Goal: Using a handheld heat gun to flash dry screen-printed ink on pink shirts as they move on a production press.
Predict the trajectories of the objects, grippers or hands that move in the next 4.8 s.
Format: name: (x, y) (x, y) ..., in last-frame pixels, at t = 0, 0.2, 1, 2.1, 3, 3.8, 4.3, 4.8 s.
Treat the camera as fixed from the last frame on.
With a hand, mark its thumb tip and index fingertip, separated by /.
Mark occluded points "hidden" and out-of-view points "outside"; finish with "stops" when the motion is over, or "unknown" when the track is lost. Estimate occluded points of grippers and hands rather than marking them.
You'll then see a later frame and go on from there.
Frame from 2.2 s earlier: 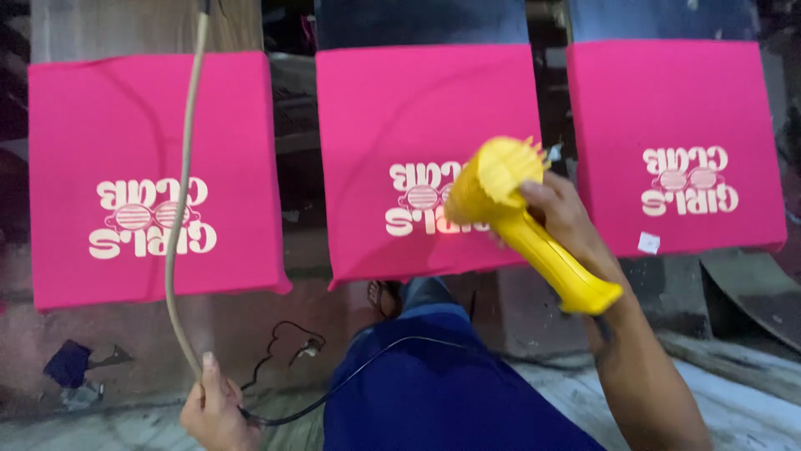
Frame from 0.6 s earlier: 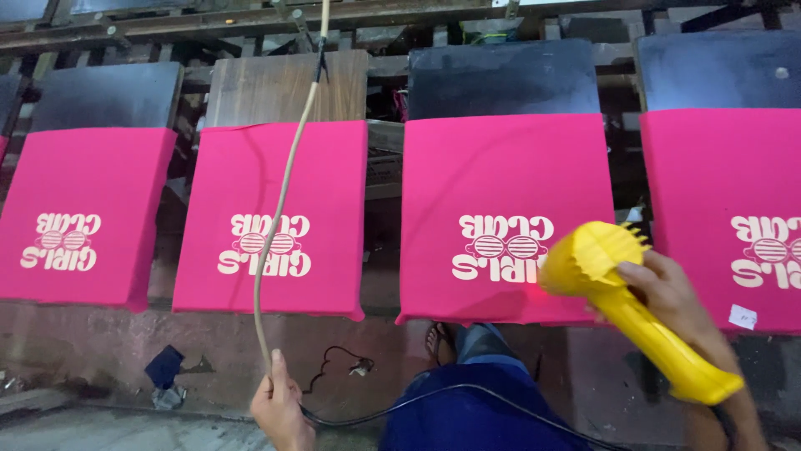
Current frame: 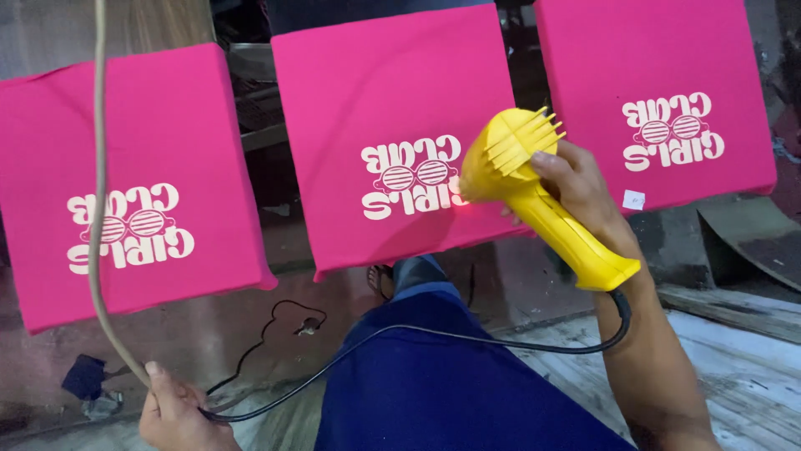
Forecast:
yellow heat gun: (528, 185) (525, 170) (526, 181) (465, 157) (475, 171) (422, 161) (432, 135) (391, 123)
beige power cable: (98, 219) (103, 216) (101, 236) (135, 237) (149, 217) (125, 252) (110, 255) (111, 262)
left hand: (149, 369)/(183, 402) (153, 361)/(184, 400) (164, 367)/(198, 401) (190, 363)/(217, 402) (186, 378)/(226, 403) (176, 400)/(218, 421) (163, 411)/(204, 425) (163, 414)/(208, 431)
right hand: (530, 154)/(511, 157) (531, 143)/(517, 141) (537, 147)/(513, 145) (470, 130)/(465, 147) (476, 143)/(475, 156) (417, 134)/(412, 142) (418, 105)/(417, 118) (382, 93)/(377, 96)

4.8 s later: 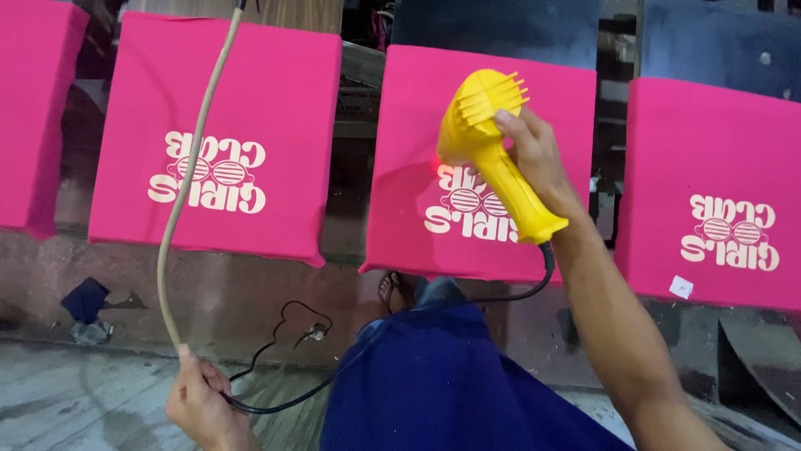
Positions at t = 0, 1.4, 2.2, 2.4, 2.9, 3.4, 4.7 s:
yellow heat gun: (488, 144) (551, 183) (570, 167) (579, 185) (601, 175) (581, 162) (212, 175)
beige power cable: (183, 194) (194, 183) (194, 180) (194, 170) (198, 170) (190, 159) outside
left hand: (181, 350)/(216, 381) (185, 334)/(219, 364) (188, 330)/(218, 359) (188, 326)/(218, 355) (187, 322)/(214, 353) (177, 315)/(210, 347) outside
right hand: (495, 115)/(480, 117) (558, 147)/(539, 161) (588, 139)/(569, 134) (596, 152)/(566, 148) (624, 144)/(599, 143) (600, 128)/(572, 125) (196, 150)/(215, 170)

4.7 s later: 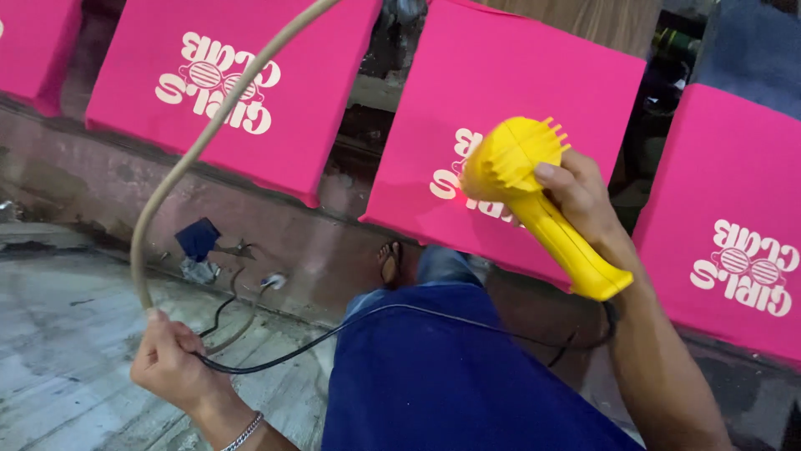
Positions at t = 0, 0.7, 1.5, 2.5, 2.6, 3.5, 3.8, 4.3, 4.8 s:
yellow heat gun: (526, 194) (526, 191) (507, 205) (524, 184) (537, 203) (555, 216) (546, 241) (576, 229) (589, 254)
beige power cable: (198, 148) (253, 146) (251, 151) (261, 148) (261, 145) (259, 127) (258, 124) (258, 118) (261, 113)
left hand: (154, 313)/(193, 342) (160, 289)/(187, 314) (167, 284)/(191, 309) (164, 278)/(188, 307) (165, 275)/(190, 300) (175, 249)/(197, 278) (177, 243)/(196, 277) (177, 241)/(199, 270) (176, 232)/(198, 264)
right hand: (534, 170)/(515, 185) (527, 162)/(516, 178) (510, 180)/(499, 187) (536, 153)/(539, 170) (549, 174)/(543, 193) (570, 186)/(554, 191) (561, 221)/(550, 212) (600, 207)/(585, 195) (612, 233)/(606, 242)

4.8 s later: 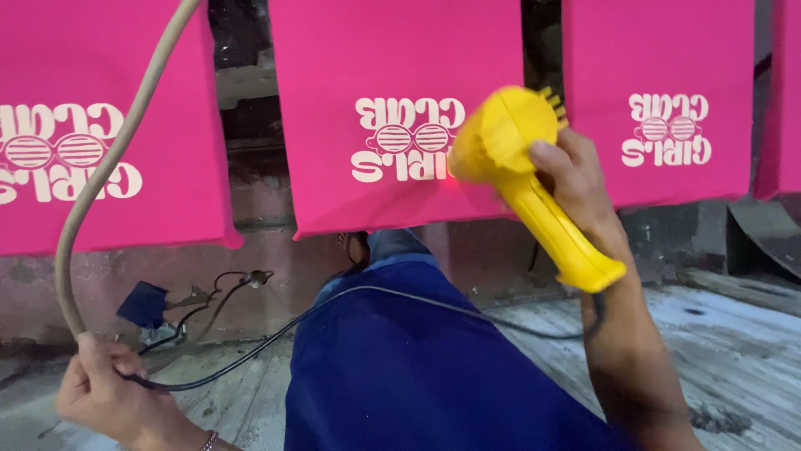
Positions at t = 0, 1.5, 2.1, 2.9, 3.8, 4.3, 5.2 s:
yellow heat gun: (518, 173) (549, 166) (528, 161) (473, 127) (472, 103) (437, 127) (416, 85)
beige power cable: (110, 160) (98, 133) (110, 131) (125, 142) (155, 122) (169, 135) (173, 136)
left hand: (83, 336)/(130, 355) (87, 297)/(133, 323) (80, 311)/(123, 330) (98, 319)/(137, 337) (108, 327)/(144, 338) (123, 331)/(155, 338) (111, 344)/(143, 353)
right hand: (531, 145)/(529, 154) (573, 129)/(537, 137) (546, 124)/(525, 124) (489, 92)/(479, 99) (482, 70)/(485, 87) (442, 91)/(442, 107) (410, 38)/(408, 61)

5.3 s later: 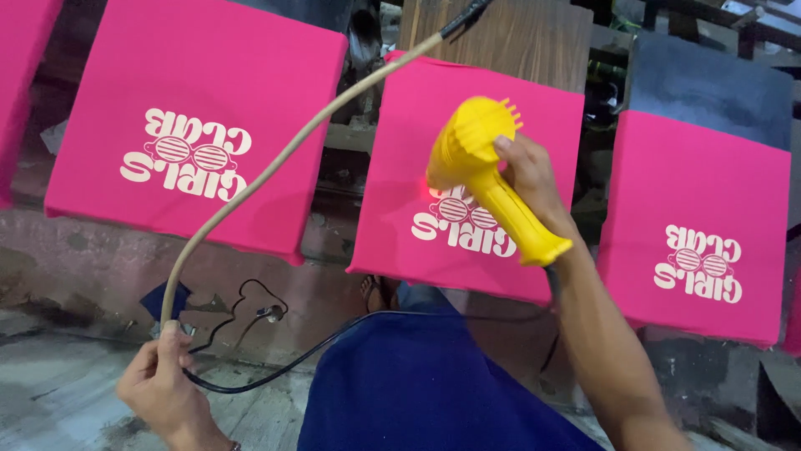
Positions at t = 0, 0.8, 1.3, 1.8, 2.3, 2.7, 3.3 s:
yellow heat gun: (484, 173) (509, 174) (510, 184) (549, 190) (553, 192) (558, 176) (600, 201)
beige power cable: (275, 163) (276, 169) (272, 163) (274, 170) (296, 193) (307, 216) (298, 239)
left hand: (171, 324)/(190, 338) (166, 328)/(186, 339) (166, 314)/(188, 329) (179, 321)/(198, 336) (232, 348)/(252, 365) (260, 373)/(284, 388) (270, 383)/(293, 402)
right hand: (496, 140)/(483, 149) (517, 142)/(503, 152) (524, 151)/(517, 167) (560, 162)/(542, 166) (565, 167)/(542, 177) (569, 150)/(543, 159) (608, 178)/(579, 177)

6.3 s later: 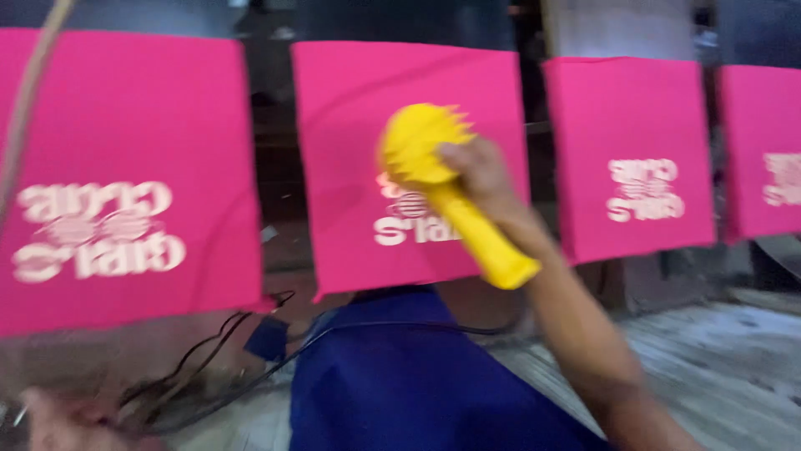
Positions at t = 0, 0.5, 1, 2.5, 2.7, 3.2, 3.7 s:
yellow heat gun: (443, 182) (454, 186) (461, 185) (494, 172) (509, 185) (520, 178) (529, 186)
beige power cable: (18, 138) (10, 229) (39, 216) (46, 193) (55, 185) (38, 181) (56, 190)
left hand: (149, 441)/(83, 406) (52, 406)/(103, 429) (56, 406)/(110, 430) (71, 369)/(119, 397) (79, 368)/(125, 393) (68, 361)/(116, 393) (83, 368)/(130, 399)
right hand: (434, 148)/(415, 145) (462, 144)/(430, 156) (457, 149)/(442, 170) (516, 131)/(476, 134) (525, 145)/(484, 147) (537, 140)/(498, 144) (551, 150)/(507, 155)

